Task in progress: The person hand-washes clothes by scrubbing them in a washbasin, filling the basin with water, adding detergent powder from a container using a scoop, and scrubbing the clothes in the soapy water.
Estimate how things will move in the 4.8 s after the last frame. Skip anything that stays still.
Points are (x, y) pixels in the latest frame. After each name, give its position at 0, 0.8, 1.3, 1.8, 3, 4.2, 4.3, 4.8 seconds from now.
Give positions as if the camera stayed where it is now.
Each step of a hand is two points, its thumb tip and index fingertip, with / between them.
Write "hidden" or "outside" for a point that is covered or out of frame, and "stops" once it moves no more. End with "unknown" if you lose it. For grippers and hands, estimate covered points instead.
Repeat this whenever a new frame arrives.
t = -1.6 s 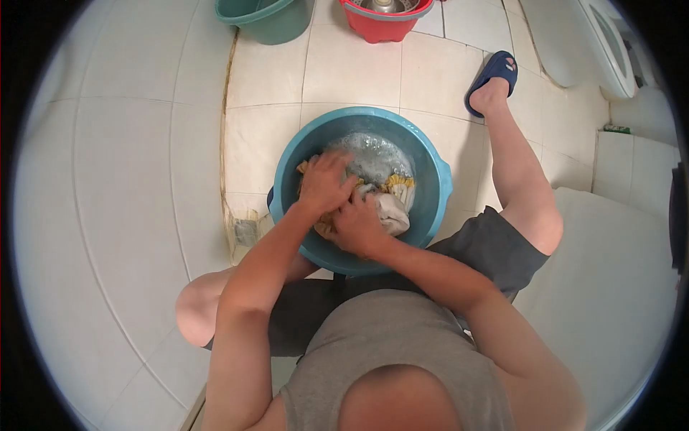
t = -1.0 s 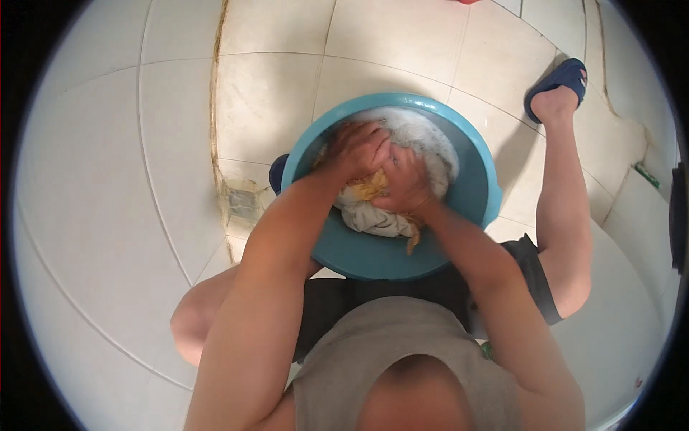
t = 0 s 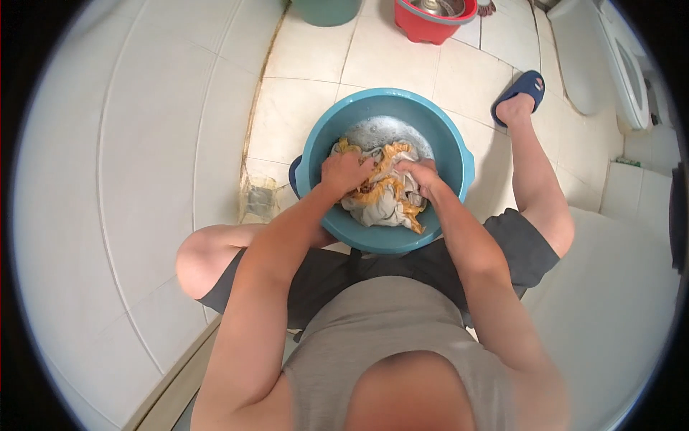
beige cloth with yellow ruffled trim: (381, 186) (381, 177) (382, 165) (379, 153) (377, 182) (379, 172) (377, 174) (384, 157)
left hand: (372, 161)/(357, 166) (387, 187)/(376, 162) (382, 122)/(376, 127) (362, 125)/(354, 129) (375, 163)/(362, 158) (362, 164)/(350, 150) (363, 157)/(353, 146) (372, 114)/(371, 122)
right hand: (394, 163)/(405, 159) (385, 197)/(395, 162) (382, 144)/(402, 116) (386, 127)/(411, 117) (376, 194)/(384, 171) (375, 201)/(367, 177) (378, 197)/(369, 172) (391, 117)/(389, 118)

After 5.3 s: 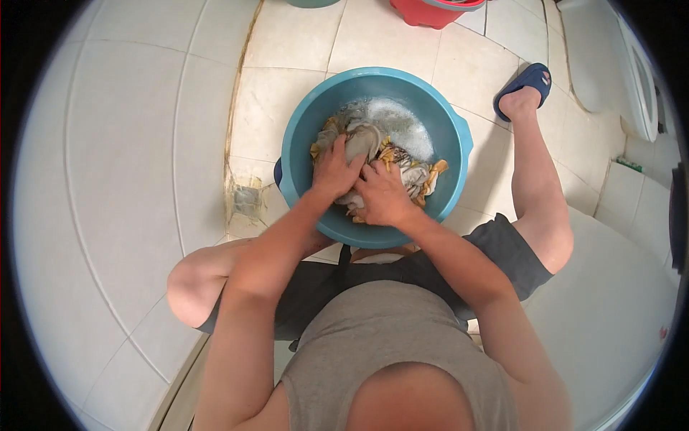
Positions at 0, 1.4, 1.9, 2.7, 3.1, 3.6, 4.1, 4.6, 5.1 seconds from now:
left hand: (361, 155)/(341, 134) (338, 124)/(337, 116) (363, 180)/(359, 150) (364, 100)/(359, 112) (347, 130)/(333, 122) (356, 170)/(351, 151) (354, 171)/(347, 151) (372, 149)/(366, 119) (377, 136)/(366, 132)
right hand: (365, 209)/(359, 185) (379, 152)/(385, 143) (374, 201)/(372, 171) (385, 153)/(393, 119) (386, 186)/(371, 158) (381, 147)/(403, 130) (391, 153)/(391, 141) (380, 185)/(387, 145) (373, 164)/(390, 133)

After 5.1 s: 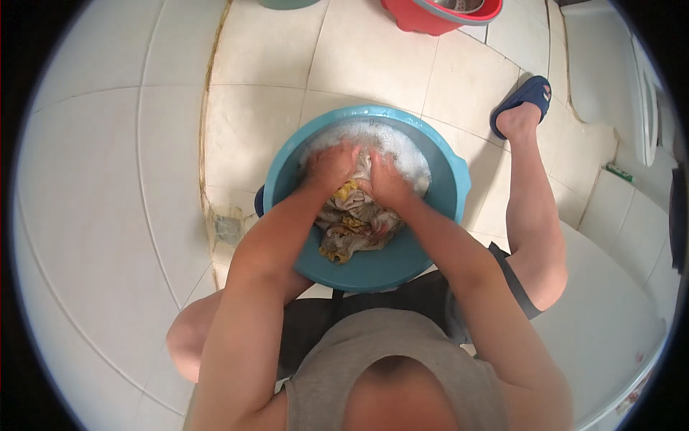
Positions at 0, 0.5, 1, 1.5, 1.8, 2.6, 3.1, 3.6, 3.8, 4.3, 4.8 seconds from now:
left hand: (355, 156)/(342, 150) (358, 198)/(341, 195) (340, 198)/(326, 184) (325, 144)/(317, 151) (362, 151)/(350, 153) (339, 150)/(333, 149) (364, 162)/(359, 159) (330, 205)/(325, 181) (340, 181)/(332, 159) (363, 125)/(355, 124) (346, 179)/(339, 171)
right hand: (352, 187)/(368, 151) (349, 157)/(360, 144) (334, 225)/(336, 194) (331, 174)/(331, 146) (360, 177)/(370, 141) (335, 178)/(334, 151) (380, 168)/(388, 153) (333, 230)/(326, 189) (338, 203)/(331, 172) (358, 150)/(368, 135) (381, 167)/(388, 164)

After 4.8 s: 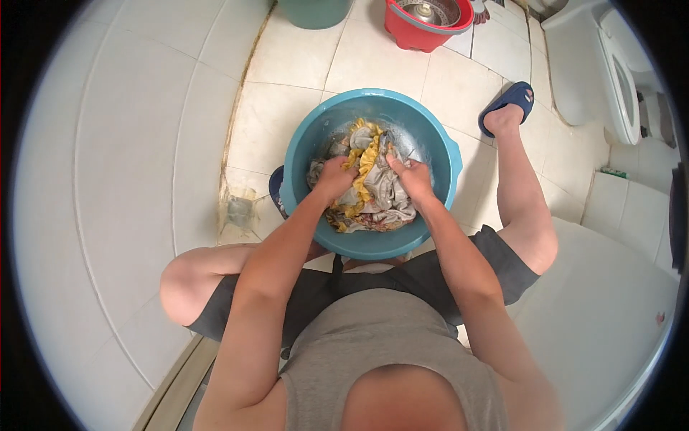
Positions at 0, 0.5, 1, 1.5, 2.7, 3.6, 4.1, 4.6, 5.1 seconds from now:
left hand: (359, 167)/(353, 162) (339, 157)/(333, 148) (323, 153)/(313, 139) (348, 176)/(343, 166) (327, 169)/(318, 153) (344, 151)/(329, 144) (340, 166)/(342, 156) (341, 145)/(330, 147) (345, 146)/(356, 148)
right hand: (390, 157)/(397, 161) (383, 163)/(393, 150) (410, 154)/(410, 140) (353, 209)/(346, 198) (388, 151)/(397, 134) (388, 189)/(390, 189) (376, 152)/(387, 144) (377, 147)/(389, 147) (348, 145)/(353, 147)

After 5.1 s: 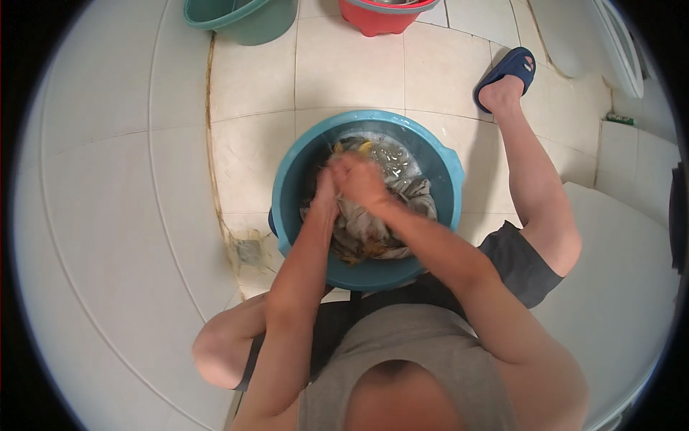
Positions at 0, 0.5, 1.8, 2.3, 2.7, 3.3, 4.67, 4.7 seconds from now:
left hand: (337, 162)/(349, 159) (329, 156)/(334, 154) (313, 161)/(322, 161) (331, 160)/(333, 161) (331, 162)/(344, 161) (326, 156)/(338, 156) (329, 158)/(338, 154) (338, 155)/(345, 152)
right hand: (339, 166)/(345, 165) (320, 178)/(328, 170) (321, 180)/(328, 175) (351, 148)/(363, 143) (337, 165)/(347, 169) (323, 178)/(331, 174) (343, 159)/(349, 161) (361, 152)/(365, 157)

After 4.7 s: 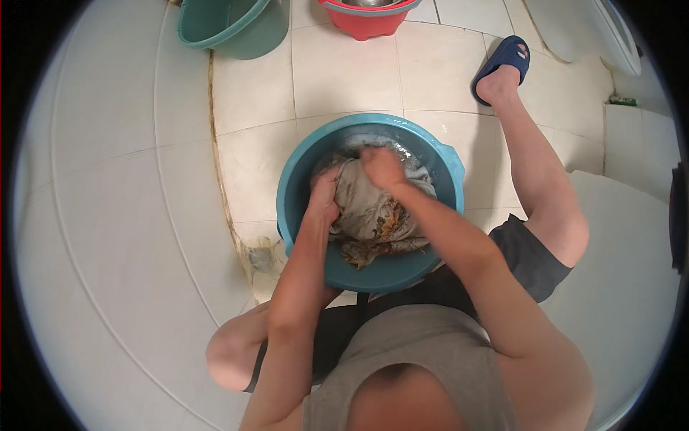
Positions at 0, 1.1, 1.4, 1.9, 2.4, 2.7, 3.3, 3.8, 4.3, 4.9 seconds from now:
beige cloth with yellow ruffled trim: (376, 208) (358, 205) (361, 205) (369, 201) (366, 212) (370, 209) (367, 203) (363, 201) (365, 209) (366, 207)
left hand: (329, 162)/(336, 158) (325, 170)/(325, 163) (332, 173)/(327, 175) (332, 170)/(324, 166) (326, 171)/(333, 170) (311, 164)/(327, 167) (317, 168)/(325, 173) (313, 182)/(305, 171) (333, 187)/(300, 184) (317, 204)/(321, 202)
right hand: (351, 156)/(356, 161) (345, 169)/(350, 173) (370, 147)/(379, 150) (380, 158)/(383, 143) (338, 161)/(352, 157) (335, 167)/(346, 161) (365, 146)/(375, 136) (375, 163)/(383, 150) (371, 194)/(363, 178) (394, 171)/(397, 157)

